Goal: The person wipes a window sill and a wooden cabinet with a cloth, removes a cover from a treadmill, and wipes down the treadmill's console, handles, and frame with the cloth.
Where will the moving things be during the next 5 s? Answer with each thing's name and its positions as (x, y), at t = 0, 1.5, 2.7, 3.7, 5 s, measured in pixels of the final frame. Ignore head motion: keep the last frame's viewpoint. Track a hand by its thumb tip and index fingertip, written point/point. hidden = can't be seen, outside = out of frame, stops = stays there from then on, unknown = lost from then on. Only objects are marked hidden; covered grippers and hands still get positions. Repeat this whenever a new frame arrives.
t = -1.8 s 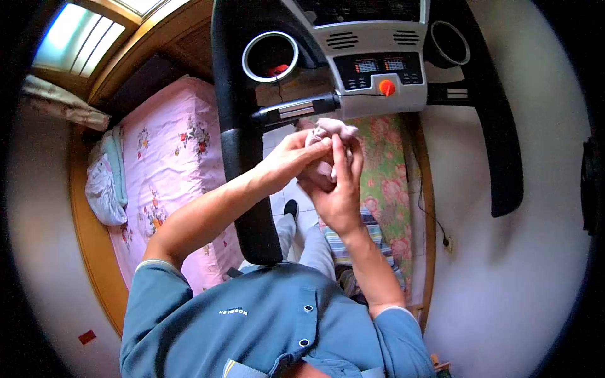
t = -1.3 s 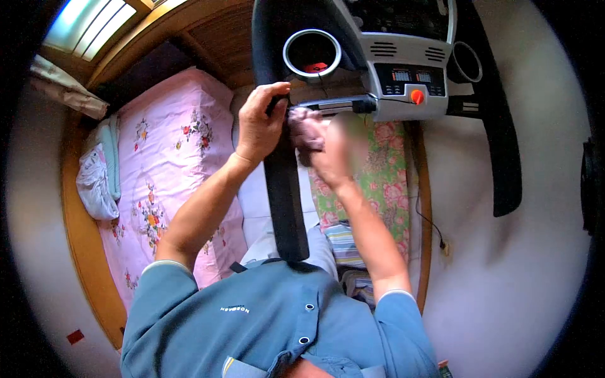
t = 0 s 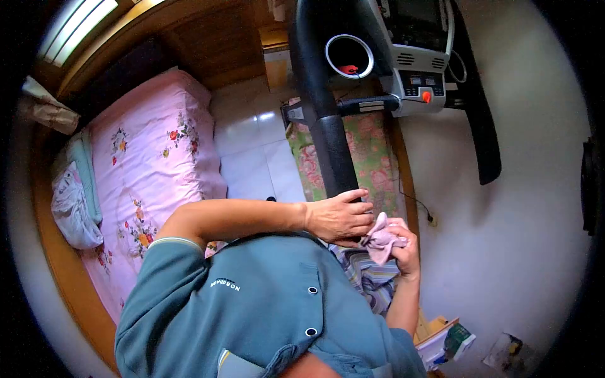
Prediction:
pink cleaning cloth: (382, 239) (290, 28) outside outside outside
left hand: (354, 246)/(370, 226) (287, 30)/(275, 21) outside outside outside
right hand: (386, 247)/(382, 233) (297, 74)/(307, 37) (303, 33)/(329, 33) (294, 33)/(323, 25) (293, 54)/(322, 54)

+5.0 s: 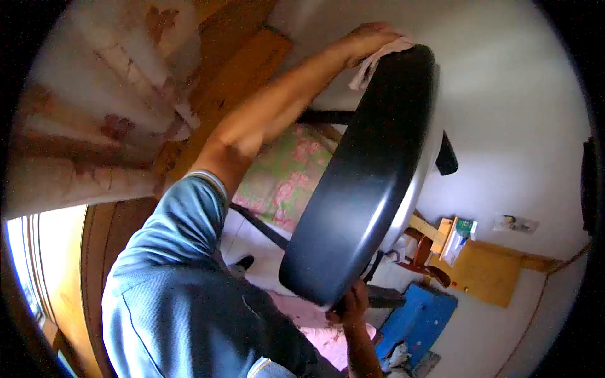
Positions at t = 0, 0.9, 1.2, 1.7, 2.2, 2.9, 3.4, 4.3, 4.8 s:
pink cleaning cloth: (380, 57) (298, 288) (309, 297) (309, 335) (326, 313) (323, 290) (332, 303) (340, 329) (319, 338)
left hand: (399, 38)/(401, 43) (300, 290)/(295, 262) (309, 292)/(308, 282) (307, 347)/(313, 318) (306, 314)/(307, 306) (296, 312)/(296, 309) (291, 307)/(292, 298) (335, 327)/(335, 309) (303, 335)/(315, 321)
right hand: (326, 306)/(341, 283) (325, 301)/(346, 285) (334, 317)/(349, 310) (314, 339)/(323, 337) (326, 320)/(337, 321) (322, 291)/(327, 287) (338, 304)/(342, 300) (350, 334)/(350, 324) (347, 326)/(329, 328)

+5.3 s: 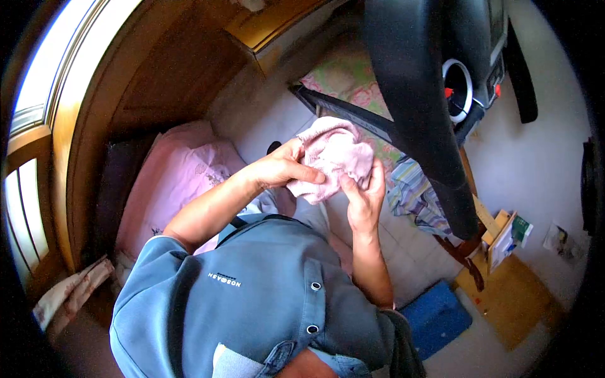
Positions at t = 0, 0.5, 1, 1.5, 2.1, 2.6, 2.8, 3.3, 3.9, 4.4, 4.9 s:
pink cleaning cloth: (333, 157) (335, 167) (331, 180) (311, 170) (405, 125) (382, 110) (353, 101) (376, 136) (304, 95) (302, 91) (366, 123)
left hand: (325, 181)/(343, 142) (313, 144)/(341, 150) (331, 175)/(341, 169) (314, 170)/(321, 166) (407, 141)/(408, 129) (385, 123)/(388, 111) (360, 110)/(363, 107) (376, 138)/(382, 118) (310, 101)/(310, 87) (310, 97)/(308, 89) (368, 137)/(367, 113)
right hand: (340, 177)/(358, 150) (335, 193)/(353, 181) (340, 185)/(347, 169) (332, 194)/(336, 178) (446, 160)/(454, 152) (443, 134)/(460, 132) (405, 140)/(408, 135) (375, 143)/(371, 111) (308, 95)/(310, 85) (306, 93)/(310, 87) (367, 131)/(369, 113)

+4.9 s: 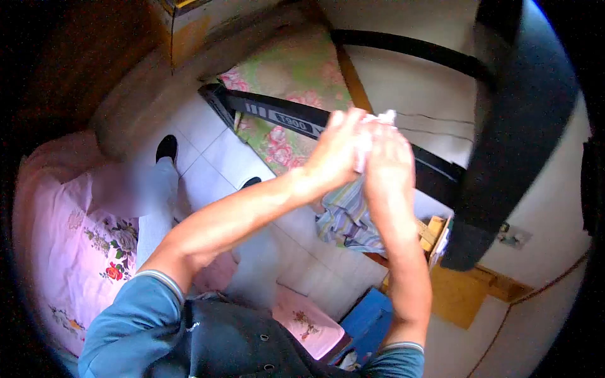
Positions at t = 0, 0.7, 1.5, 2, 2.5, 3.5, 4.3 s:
pink cleaning cloth: (369, 140) (423, 197) (232, 109) (257, 122) (434, 199) (250, 118) (304, 140)
left hand: (367, 163)/(375, 124) (413, 212)/(429, 204) (230, 116)/(231, 107) (256, 128)/(256, 120) (422, 238)/(443, 232) (251, 130)/(256, 121) (301, 156)/(312, 145)
right hand: (371, 154)/(378, 124) (401, 228)/(417, 203) (232, 112)/(235, 109) (258, 126)/(263, 117) (419, 213)/(424, 192) (255, 125)/(249, 119) (308, 149)/(317, 129)

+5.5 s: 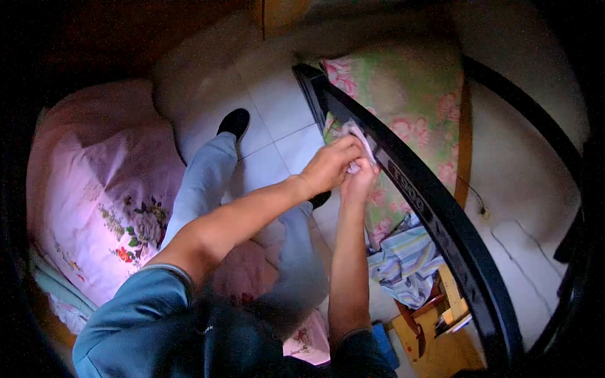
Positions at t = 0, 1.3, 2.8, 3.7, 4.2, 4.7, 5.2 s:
pink cleaning cloth: (358, 146) (345, 220) outside hidden (497, 356) (372, 198) (308, 120)
left hand: (348, 165)/(363, 158) (338, 249)/(345, 209) (179, 298)/(176, 291) (268, 323)/(274, 319) (246, 332)/(255, 325) (381, 217)/(377, 176) (295, 107)/(301, 106)
right hand: (356, 158)/(358, 145) (336, 235)/(363, 205) outside unknown

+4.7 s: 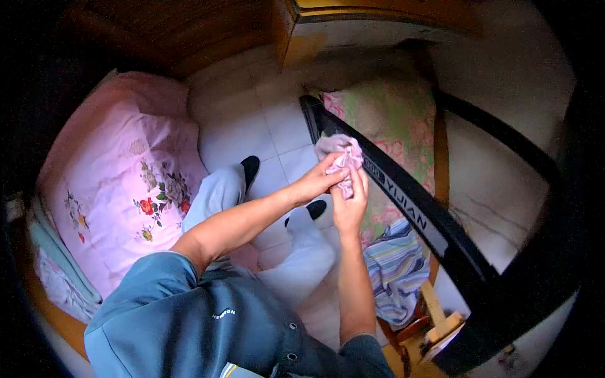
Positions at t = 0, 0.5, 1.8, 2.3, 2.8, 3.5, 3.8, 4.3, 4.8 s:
pink cleaning cloth: (342, 161) (307, 132) (307, 105) (304, 111) (304, 110) (321, 144) (321, 117) (319, 114) (361, 152)
left hand: (347, 168)/(347, 154) (299, 122)/(303, 122) (320, 98)/(318, 94) (305, 97)/(302, 97) (301, 105)/(302, 105) (313, 129)/(312, 131) (319, 120)/(317, 119) (317, 116)/(314, 114) (358, 172)/(360, 156)
right hand: (337, 187)/(351, 165) (325, 175)/(331, 161) (313, 173)/(316, 161) (315, 173)/(318, 163) (312, 176)/(314, 164) (310, 178)/(314, 165) (320, 147)/(328, 140) (326, 138)/(324, 136) (356, 180)/(366, 177)

